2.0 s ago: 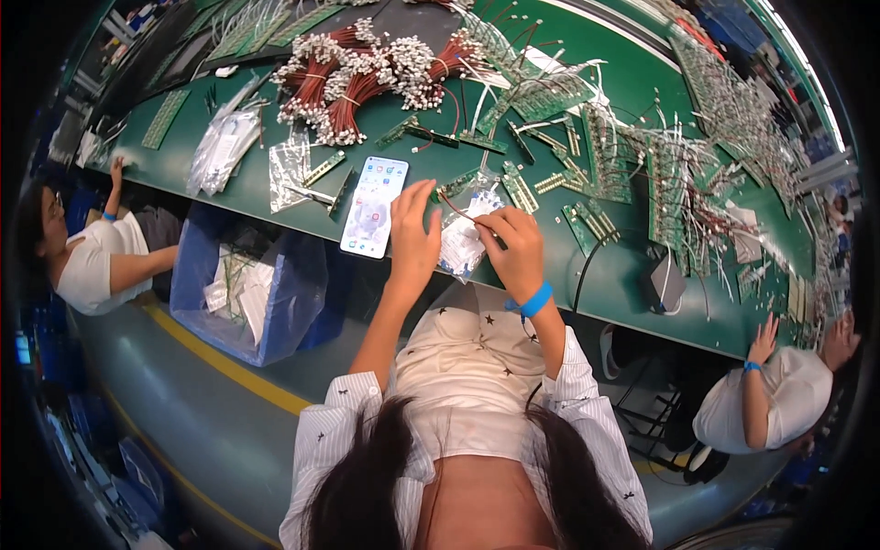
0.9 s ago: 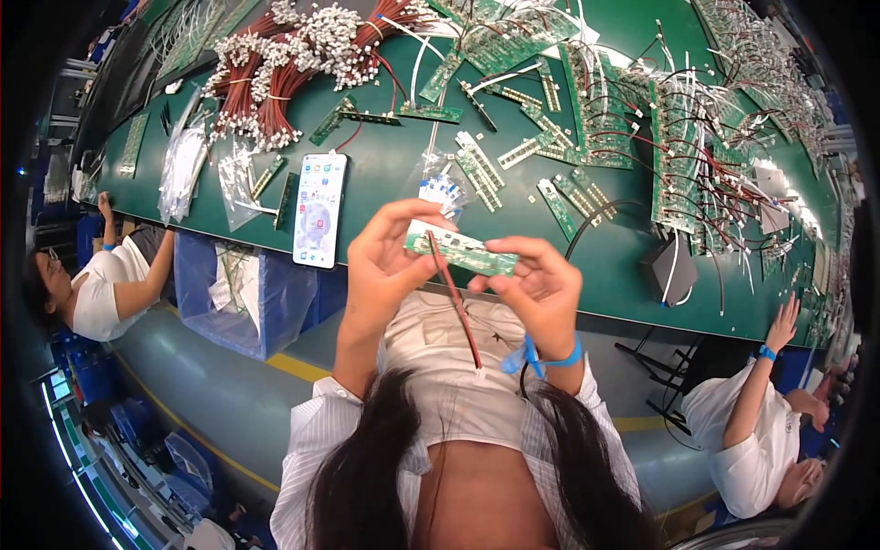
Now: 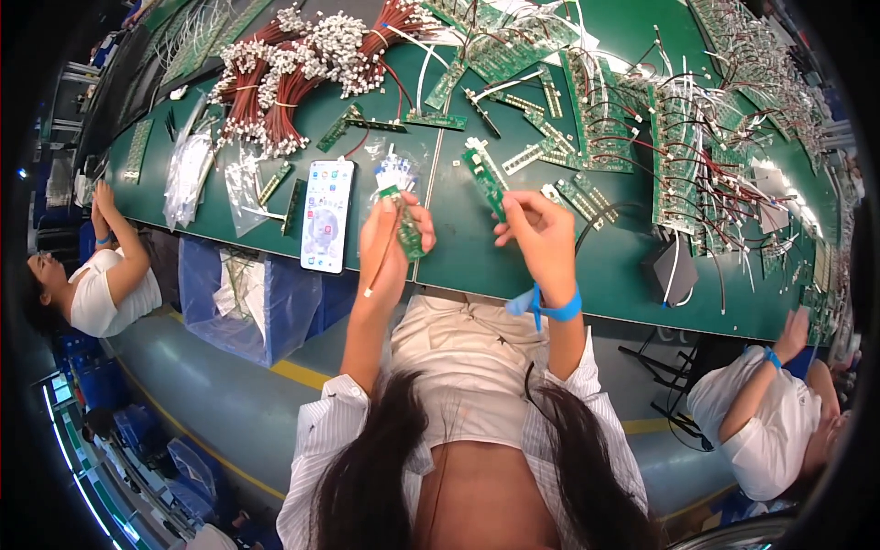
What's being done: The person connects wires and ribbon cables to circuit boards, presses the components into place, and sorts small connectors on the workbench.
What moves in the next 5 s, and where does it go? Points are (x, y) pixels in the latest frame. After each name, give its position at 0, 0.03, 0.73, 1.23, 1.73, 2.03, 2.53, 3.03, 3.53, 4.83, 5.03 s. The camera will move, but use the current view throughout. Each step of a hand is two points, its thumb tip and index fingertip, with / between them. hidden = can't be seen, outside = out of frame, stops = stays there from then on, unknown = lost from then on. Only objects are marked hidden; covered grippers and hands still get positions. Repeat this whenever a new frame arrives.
green circuit board with red and black wire: (404, 224) (409, 223) (451, 198) (447, 232) (404, 185) (464, 204) (438, 209) (436, 215) (454, 218) (531, 224) (560, 230)
narrow green circuit board with white socket: (487, 183) (486, 186) (494, 224) (498, 225) (447, 194) (472, 249) (474, 218) (472, 216) (461, 269) (465, 287) (466, 236)
left hand: (389, 200)/(416, 200) (395, 199)/(423, 199) (492, 225)/(499, 205) (484, 235)/(487, 218) (440, 194)/(446, 196) (478, 240)/(485, 255) (476, 237)/(479, 232) (464, 245)/(464, 223) (463, 264)/(473, 276) (468, 288)/(486, 286) (470, 246)/(475, 237)
right hand: (507, 200)/(505, 195) (506, 205)/(500, 201) (511, 251)/(501, 243) (506, 230)/(517, 216) (518, 203)/(519, 192) (493, 208)/(486, 187) (490, 227)/(501, 192) (482, 223)/(495, 191) (501, 220)/(494, 189) (555, 191)/(554, 175) (588, 191)/(583, 179)

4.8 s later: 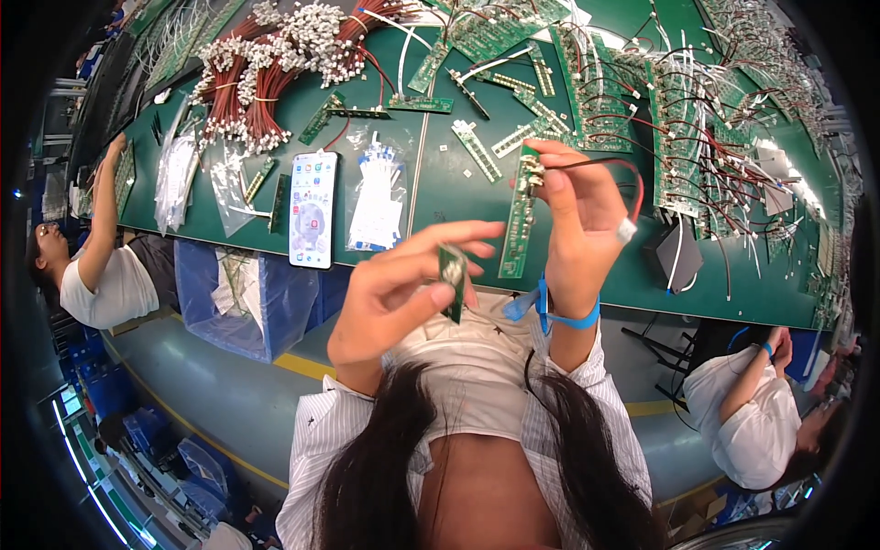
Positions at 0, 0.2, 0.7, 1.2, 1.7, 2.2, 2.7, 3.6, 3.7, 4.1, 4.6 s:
green circuit board with red and black wire: (520, 213) (554, 218) (519, 235) (348, 206) (221, 241) (206, 236) (380, 204) (394, 209) (394, 208) (354, 202) (429, 198)
narrow green circuit board with white socket: (451, 283) (454, 225) (446, 212) (436, 217) (436, 217) (436, 217) (436, 217) (436, 217) (436, 217) (436, 217) hidden
left hand: (453, 286)/(473, 282) (458, 236)/(463, 226) (463, 216)/(462, 192) (360, 207)/(363, 192) (232, 219)/(232, 220) (222, 216)/(216, 226) (388, 197)/(368, 178) (391, 211)/(382, 182) (392, 208)/(380, 180) (336, 183)/(345, 152) (414, 194)/(437, 129)
right hand: (546, 175)/(544, 157) (583, 174)/(577, 161) (528, 199)/(524, 188) (458, 211)/(443, 191) (503, 202)/(492, 195) (525, 209)/(515, 202) (403, 147)/(401, 141) (380, 135)/(384, 130) (388, 115)/(392, 113) (462, 144)/(449, 127) (506, 214)/(499, 179)

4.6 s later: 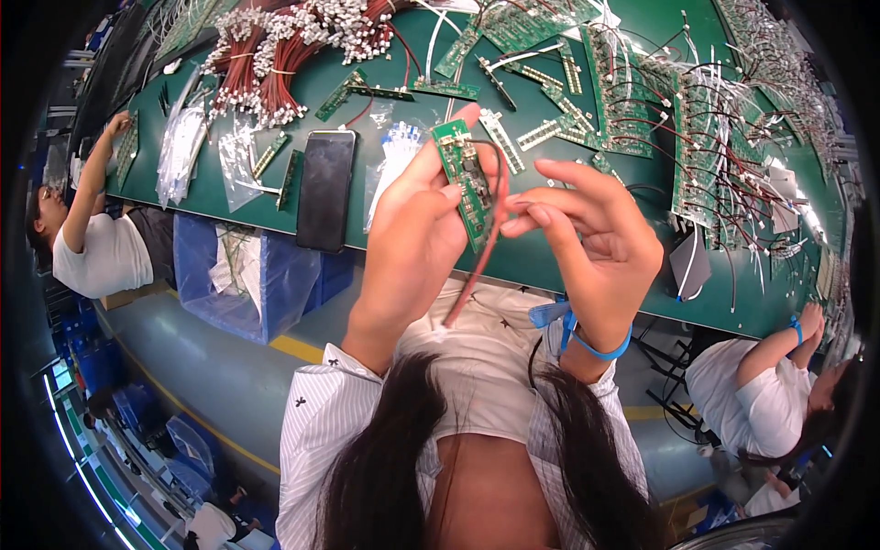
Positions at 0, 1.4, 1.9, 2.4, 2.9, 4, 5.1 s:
green circuit board with red and black wire: (465, 183) (478, 183) (478, 182) (483, 178) (486, 183) (506, 180) (544, 133)
white ribbon cable with blue ends: (514, 203) (539, 216) (543, 217) (540, 220) (538, 222) (538, 228) hidden
left hand: (453, 177)/(476, 115) (512, 203)/(476, 114) (512, 210)/(471, 122) (508, 217)/(478, 122) (505, 216)/(486, 121) (500, 202)/(507, 132) (540, 190)/(517, 109)
right hand: (544, 207)/(540, 171) (514, 217)/(529, 201) (516, 221)/(531, 202) (514, 220)/(531, 205) (506, 218)/(522, 203) (503, 222)/(517, 211) (546, 176)/(544, 166)

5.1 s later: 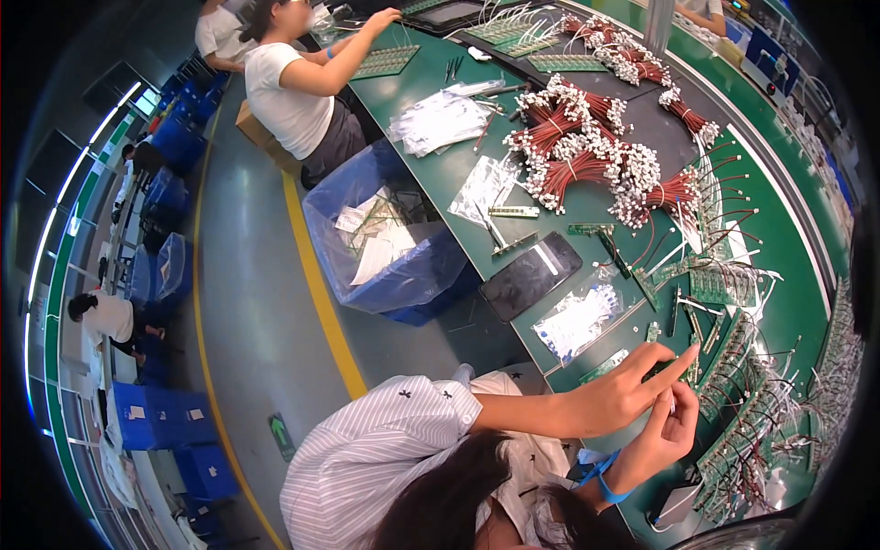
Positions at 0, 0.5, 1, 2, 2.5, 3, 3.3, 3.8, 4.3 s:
green circuit board with red and black wire: (692, 368) (685, 372) (646, 361) (649, 375) (656, 383) (653, 382) (651, 376) (653, 380) (639, 347)
white ribbon cable with blue ends: hidden hidden (651, 400) (649, 418) (649, 422) (649, 419) (650, 409) (648, 419) (641, 399)
left hand: (662, 395)/(694, 349) (654, 391)/(689, 346) (631, 380)/(657, 328) (639, 391)/(670, 345) (644, 387)/(678, 354) (642, 395)/(673, 359) (636, 384)/(667, 348) (643, 386)/(668, 345) (623, 357)/(661, 321)
right hand: (667, 389)/(670, 384) (669, 396)/(668, 396) (644, 383)/(650, 381) (643, 398)/(648, 395) (644, 401)/(648, 399) (642, 400)/(649, 395) (642, 399)/(654, 393) (645, 401)/(654, 396) (638, 400)/(645, 397)

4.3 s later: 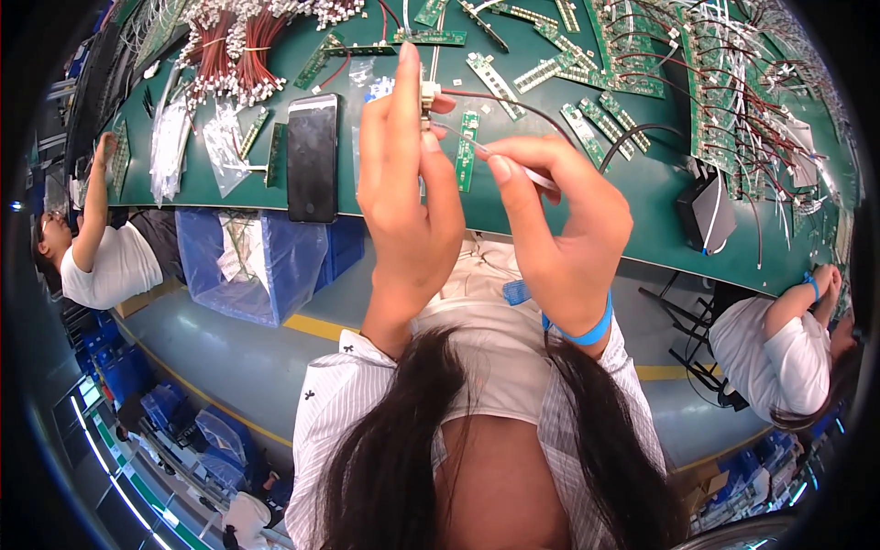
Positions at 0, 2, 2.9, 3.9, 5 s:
green circuit board with red and black wire: (426, 110) (473, 111) (494, 124) (510, 143) (611, 203)
narrow green circuit board with white socket: (467, 151) (466, 170) (474, 183) (481, 197) (431, 125)
white ribbon cable with blue ends: (506, 162) (522, 130) (533, 150) (514, 193) hidden
left hand: (427, 139)/(408, 55) (457, 134)/(494, 138) (467, 146)/(504, 177) (491, 162)/(519, 174) (400, 84)/(470, 87)
right hand: (505, 165)/(506, 155) (532, 174)/(536, 153) (570, 186)/(561, 161) (518, 213)/(506, 175) (621, 121)/(593, 101)

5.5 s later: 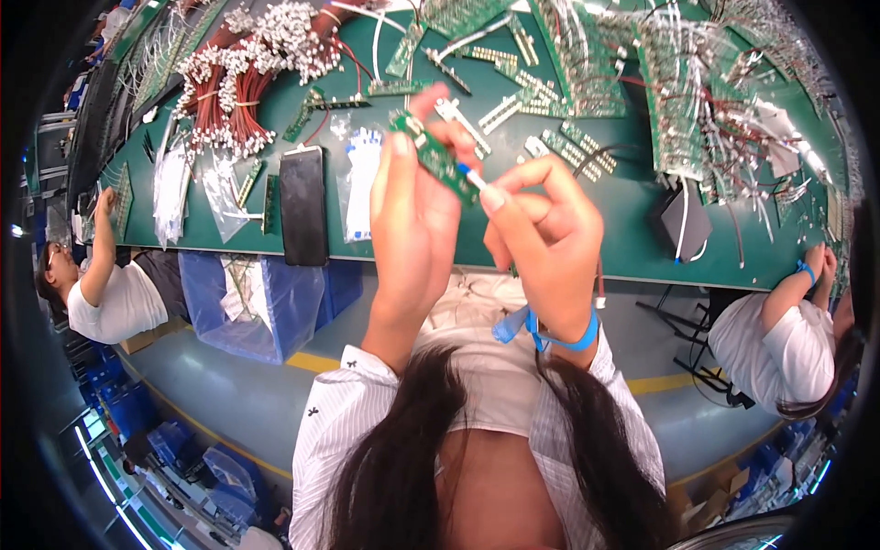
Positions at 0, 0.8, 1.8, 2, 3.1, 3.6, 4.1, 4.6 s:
narrow green circuit board with white socket: (435, 158) (430, 150) (426, 164) (426, 165) (434, 169) (445, 169) (443, 160) (454, 156)
white ribbon cable with blue ends: (477, 181) (445, 172) (441, 182) (444, 184) (440, 180) (446, 182) (462, 180) (468, 174)
left hand: (390, 133)/(439, 94) (463, 150)/(442, 91) (457, 159)/(430, 88) (453, 156)/(422, 83) (442, 171)/(404, 87) (431, 180)/(384, 80) (449, 176)/(372, 85) (470, 195)/(405, 83)
right hand: (489, 197)/(502, 199) (476, 194)/(481, 213) (473, 210)/(456, 208) (472, 209)/(455, 207) (467, 201)/(463, 204) (476, 204)/(463, 205) (478, 205)/(467, 199) (478, 193)/(470, 195)

